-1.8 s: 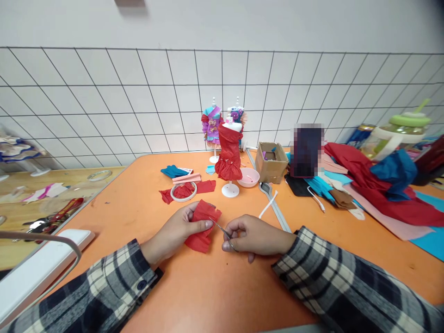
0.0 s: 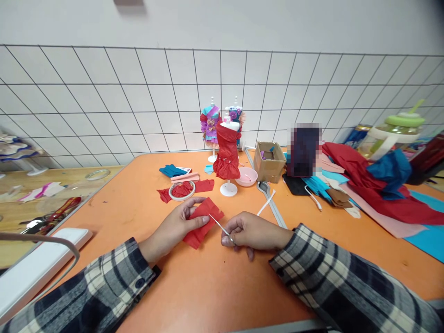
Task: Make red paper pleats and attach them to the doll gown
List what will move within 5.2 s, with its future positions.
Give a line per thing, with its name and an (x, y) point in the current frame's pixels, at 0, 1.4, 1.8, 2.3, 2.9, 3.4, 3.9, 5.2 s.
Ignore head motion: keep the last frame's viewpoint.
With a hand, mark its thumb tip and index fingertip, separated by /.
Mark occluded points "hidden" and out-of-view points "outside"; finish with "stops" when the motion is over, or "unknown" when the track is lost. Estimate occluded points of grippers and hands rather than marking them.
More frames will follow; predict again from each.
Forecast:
red crepe paper piece: (203, 223) (201, 228) (200, 230) (199, 229) (200, 237) (202, 239) (203, 242) (207, 243)
left hand: (212, 217)/(208, 202) (215, 218)/(209, 201) (212, 218)/(211, 202) (212, 221)/(206, 222) (207, 226)/(210, 219) (210, 231)/(213, 221) (211, 232)/(207, 236) (212, 230)/(211, 236)
right hand: (219, 245)/(225, 248) (218, 244)/(225, 248) (218, 246)/(222, 247) (220, 248)/(221, 250) (222, 250)/(221, 256) (224, 253)/(221, 259) (224, 255)/(224, 259) (224, 255)/(220, 259)

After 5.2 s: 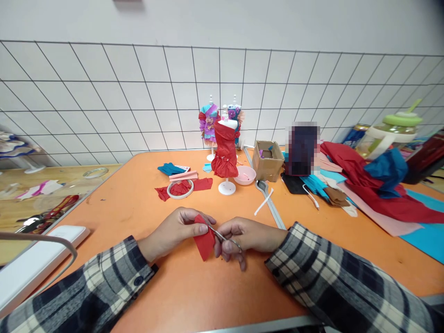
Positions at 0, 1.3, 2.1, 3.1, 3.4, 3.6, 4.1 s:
red crepe paper piece: (204, 240) (209, 243) (205, 259) (197, 227) (201, 230) (207, 237) (200, 224)
small metal scissors: (223, 238) (224, 238) (221, 241) (235, 209) (234, 206) (232, 203) (228, 195)
small red paper offcut: hidden hidden hidden (211, 202) (214, 210) (219, 221) (244, 172)
left hand: (210, 228)/(209, 233) (210, 227)/(210, 231) (214, 235)/(213, 244) (199, 205)/(206, 207) (201, 210)/(208, 211) (205, 216)/(212, 221) (203, 205)/(208, 199)
right hand: (220, 252)/(217, 257) (221, 250)/(219, 254) (220, 255)/(219, 258) (239, 223)/(237, 215) (231, 216)/(226, 197) (222, 220)/(205, 212) (258, 174)/(244, 168)

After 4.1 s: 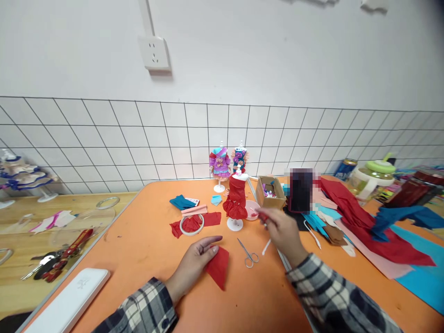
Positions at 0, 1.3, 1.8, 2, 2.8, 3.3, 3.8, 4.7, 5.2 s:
red crepe paper piece: (219, 266) (223, 257) (225, 252) (225, 252) (226, 256) (226, 258) (228, 263) (230, 265) (227, 268)
left hand: (221, 248)/(223, 238) (224, 276)/(226, 272) (224, 273)/(224, 278) (224, 273)/(226, 275) (226, 269)/(226, 276) (226, 268)/(226, 273) (224, 267)/(228, 268) (223, 267)/(230, 267) (230, 268)/(228, 267)
right hand: (267, 217)/(254, 210) (232, 277)/(230, 275) (229, 276)/(229, 275) (229, 270)/(230, 271) (233, 266)/(235, 274) (233, 266)/(236, 273) (236, 265)/(236, 272) (237, 264)/(237, 268) (235, 269)/(235, 273)

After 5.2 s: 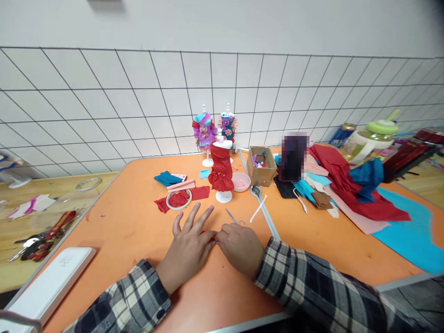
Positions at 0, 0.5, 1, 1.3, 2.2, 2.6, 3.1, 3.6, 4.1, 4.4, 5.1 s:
left hand: (216, 238)/(214, 238) (216, 241)/(215, 244) (211, 238)/(215, 243) (212, 243)/(217, 247) (209, 234)/(211, 236) (210, 235)/(213, 238) (211, 235)/(216, 237) (211, 234)/(215, 236) (211, 235)/(214, 238) (211, 236)/(215, 239) (203, 232)/(210, 234)
right hand: (221, 239)/(221, 242) (220, 239)/(221, 242) (236, 223)/(232, 219) (267, 206)/(264, 206) (245, 215)/(239, 218) (213, 237)/(217, 236) (214, 233)/(215, 237) (218, 231)/(216, 234) (215, 234)/(214, 237) (214, 234)/(213, 238) (216, 236)/(215, 228)

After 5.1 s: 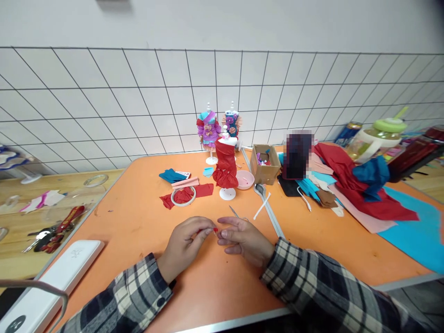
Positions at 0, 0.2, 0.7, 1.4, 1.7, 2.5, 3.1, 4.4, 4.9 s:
red crepe paper piece: (214, 230) (213, 227) (221, 237) (211, 235) (213, 234) (218, 236) (221, 228) (219, 241) (217, 246)
left hand: (208, 226)/(214, 229) (206, 224)/(212, 227) (209, 235)/(221, 239) (214, 235)/(216, 240) (219, 228)/(219, 234) (221, 235)/(221, 237) (216, 224)/(218, 217) (219, 232)/(222, 230) (219, 236)/(224, 235)
right hand: (221, 231)/(220, 224) (221, 230)/(214, 234) (221, 235)/(223, 235) (221, 236)/(221, 237) (222, 229)/(222, 229) (227, 224)/(221, 223) (220, 233)/(222, 232) (223, 228)/(221, 227) (224, 232)/(220, 230)

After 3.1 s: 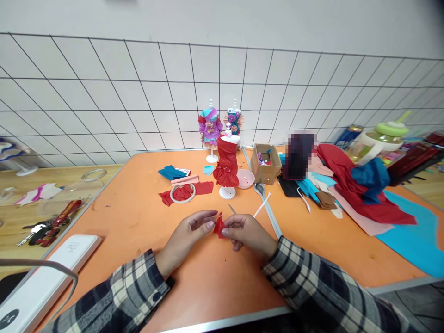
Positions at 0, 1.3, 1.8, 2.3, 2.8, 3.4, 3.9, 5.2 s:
red crepe paper piece: (220, 227) (217, 240) (216, 245) (215, 247) (214, 250) (215, 235) (219, 230) (220, 228)
left hand: (215, 222)/(217, 215) (218, 230)/(221, 229) (218, 235)/(223, 233) (218, 236)/(223, 236) (219, 240)/(225, 241) (218, 228)/(217, 234) (216, 222)/(218, 228) (223, 239)/(218, 238)
right hand: (219, 232)/(221, 231) (222, 226)/(219, 226) (223, 230)/(219, 229) (224, 227)/(217, 226) (220, 236)/(219, 234) (223, 225)/(219, 216) (222, 224)/(218, 225) (226, 218)/(224, 217)

